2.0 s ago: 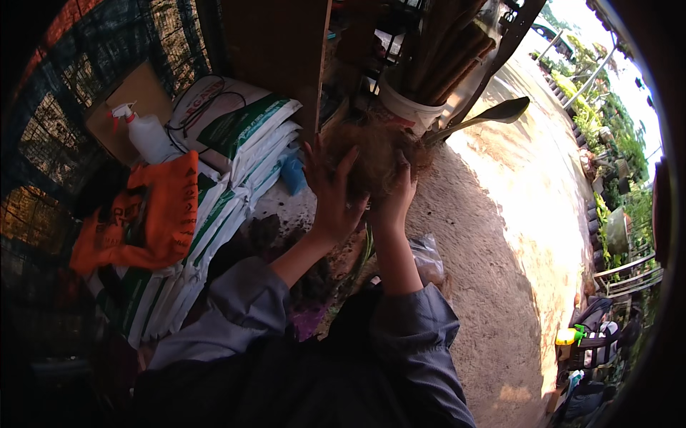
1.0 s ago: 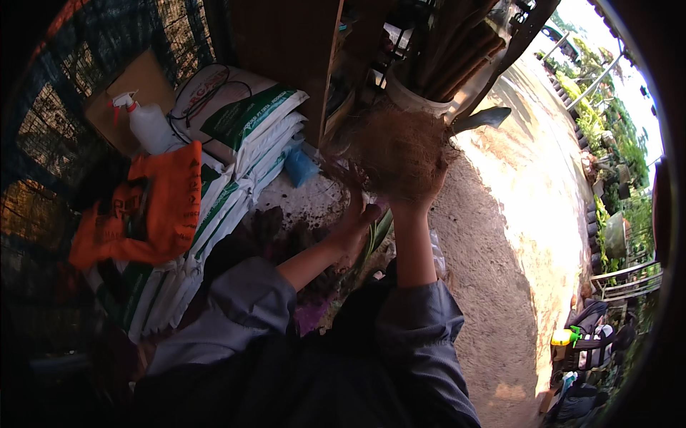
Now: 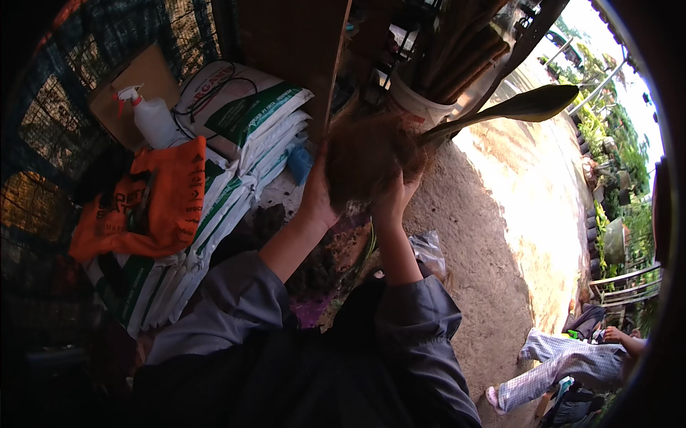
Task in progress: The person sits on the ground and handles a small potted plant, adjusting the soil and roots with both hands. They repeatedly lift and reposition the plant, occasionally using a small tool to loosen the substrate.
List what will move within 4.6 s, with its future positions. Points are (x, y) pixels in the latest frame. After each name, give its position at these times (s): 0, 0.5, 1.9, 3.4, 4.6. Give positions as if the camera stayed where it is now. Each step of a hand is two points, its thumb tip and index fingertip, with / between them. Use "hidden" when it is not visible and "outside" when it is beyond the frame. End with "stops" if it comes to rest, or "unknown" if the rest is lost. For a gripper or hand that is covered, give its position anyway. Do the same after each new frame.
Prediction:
snake plant with coconut-fiber root ball: (368, 158) (364, 155) (360, 170) (342, 178) (376, 161)
left hand: (325, 141)/(350, 137) (323, 144)/(305, 121) (321, 143)/(335, 143) (315, 141)/(336, 138) (374, 184)/(350, 139)
right hand: (390, 158)/(413, 139) (380, 157)/(397, 140) (370, 169)/(376, 148) (343, 177)/(360, 143) (390, 159)/(389, 148)

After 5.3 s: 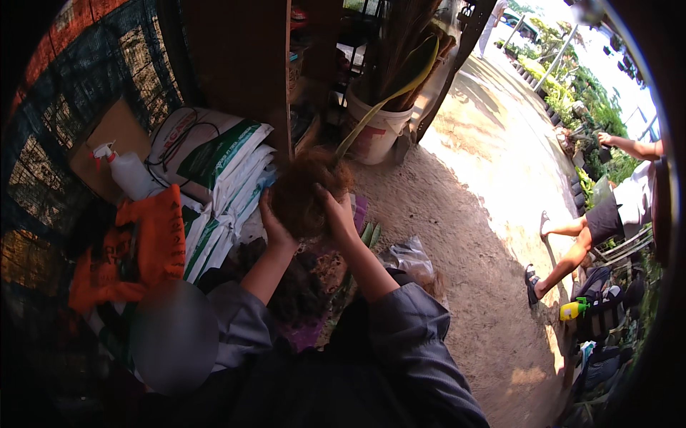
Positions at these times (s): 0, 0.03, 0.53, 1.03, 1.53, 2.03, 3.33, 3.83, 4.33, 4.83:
snake plant with coconut-fiber root ball: (308, 195) (309, 195) (322, 195) (319, 208) (316, 213) (308, 209) (302, 209) (311, 224) (295, 217) (297, 218)
left hand: (263, 189)/(289, 174) (265, 188)/(290, 174) (305, 190)/(289, 153) (319, 200)/(312, 179) (311, 194)/(313, 179) (312, 200)/(304, 180) (272, 181)/(295, 176) (299, 195)/(304, 187) (291, 190)/(290, 187) (292, 192)/(281, 186)
right hand: (317, 187)/(323, 170) (318, 186)/(324, 170) (322, 190)/(336, 165) (318, 208)/(328, 180) (312, 221)/(326, 181) (305, 219)/(326, 172) (332, 202)/(332, 177) (321, 200)/(325, 183) (305, 207)/(306, 188) (310, 203)/(313, 185)

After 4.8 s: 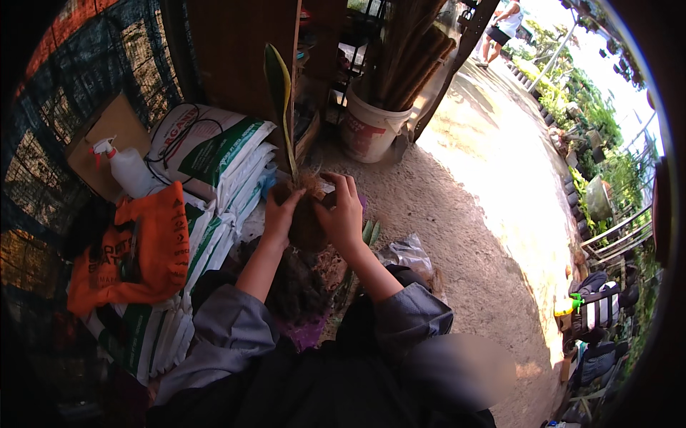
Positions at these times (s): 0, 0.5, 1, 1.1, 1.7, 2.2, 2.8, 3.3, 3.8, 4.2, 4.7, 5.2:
snake plant with coconut-fiber root ball: (307, 214) (308, 216) (311, 219) (311, 219) (315, 222) (317, 227) (311, 211) (308, 202) (307, 217) (306, 216) (301, 213) (285, 201)
left hand: (300, 188)/(289, 182) (297, 188)/(289, 185) (303, 189)/(298, 184) (302, 189)/(299, 184) (295, 189)/(300, 187) (294, 193)/(306, 192) (292, 190)/(269, 163) (320, 200)/(302, 161) (312, 203)/(312, 191) (297, 194)/(305, 191) (272, 189)/(289, 186) (251, 183)/(276, 176)
right hand: (321, 199)/(324, 182) (325, 212)/(317, 190) (325, 205)/(318, 184) (323, 204)/(317, 186) (341, 192)/(334, 169) (316, 211)/(320, 179) (305, 221)/(323, 176) (305, 211)/(325, 164) (305, 216)/(317, 183) (327, 186)/(325, 175) (330, 181)/(308, 184) (325, 203)/(319, 189)

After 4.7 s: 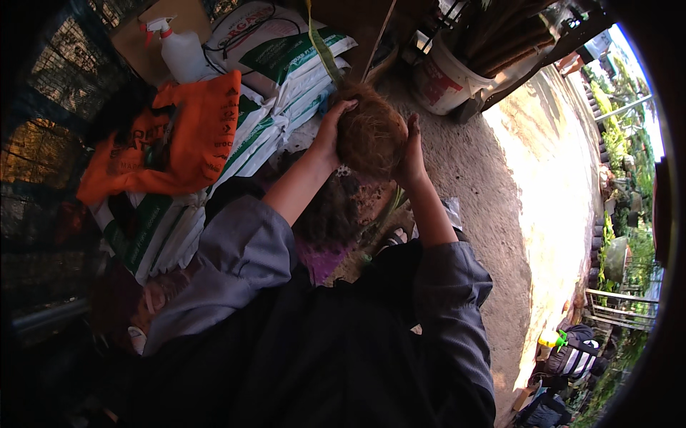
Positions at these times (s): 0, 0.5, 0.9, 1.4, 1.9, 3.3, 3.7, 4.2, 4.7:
snake plant with coconut-fiber root ball: (371, 134) (358, 116) (352, 113) (362, 118) (373, 130) (388, 109) (387, 100) (370, 106) (390, 108)
left hand: (349, 99)/(365, 102) (327, 87)/(354, 89) (318, 87)/(355, 81) (328, 96)/(363, 87) (351, 95)/(381, 103) (389, 148)/(374, 94) (389, 126)/(355, 73) (327, 96)/(338, 87) (357, 98)/(359, 82)
right hand: (414, 111)/(384, 107) (401, 131)/(397, 116) (392, 152)/(397, 122) (397, 155)/(406, 139) (392, 173)/(385, 140) (392, 107)/(396, 98) (396, 97)/(399, 87) (367, 111)/(388, 89) (397, 111)/(405, 94)

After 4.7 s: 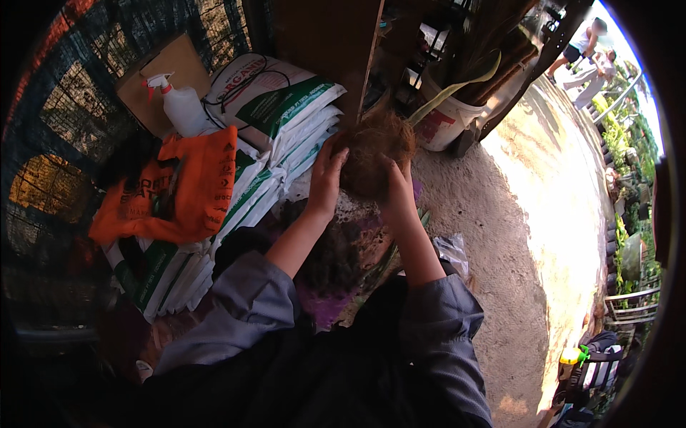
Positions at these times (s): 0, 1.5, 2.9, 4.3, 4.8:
snake plant with coconut-fiber root ball: (374, 156) (358, 169) (336, 243) (332, 263) (334, 262)
left hand: (340, 150)/(343, 134) (365, 150)/(336, 125) (327, 218)/(325, 225) (330, 250)/(313, 241) (331, 249)/(327, 241)
right hand: (380, 159)/(390, 139) (354, 184)/(375, 145) (393, 164)/(418, 141) (413, 179)/(435, 164) (407, 182)/(429, 165)

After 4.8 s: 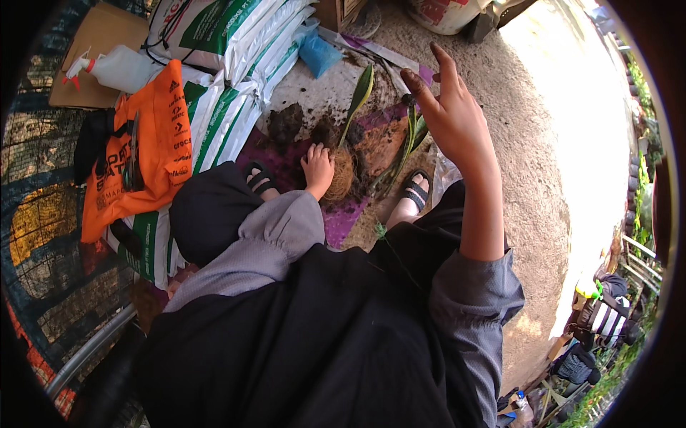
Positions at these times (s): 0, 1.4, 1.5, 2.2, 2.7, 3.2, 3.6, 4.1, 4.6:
tangled green twine: (381, 230) (375, 242) (363, 238) (336, 163) (296, 136) (286, 90) (315, 66) (373, 29) hidden
left hand: (332, 156)/(326, 147) (363, 209)/(363, 205) (349, 200)/(349, 195) (289, 56)/(293, 56) (212, 27)/(213, 26) (183, 30)/(186, 31) (162, 39)/(167, 37) (149, 53)/(157, 46) (120, 89)/(123, 84)
right hand: (408, 77)/(441, 52) (402, 82)/(407, 61) (395, 90)/(402, 62) (361, 136)/(363, 123) (364, 166)/(361, 164) (392, 125)/(362, 144) (449, 97)/(408, 111) (508, 85)/(494, 86) (504, 79)/(485, 74)

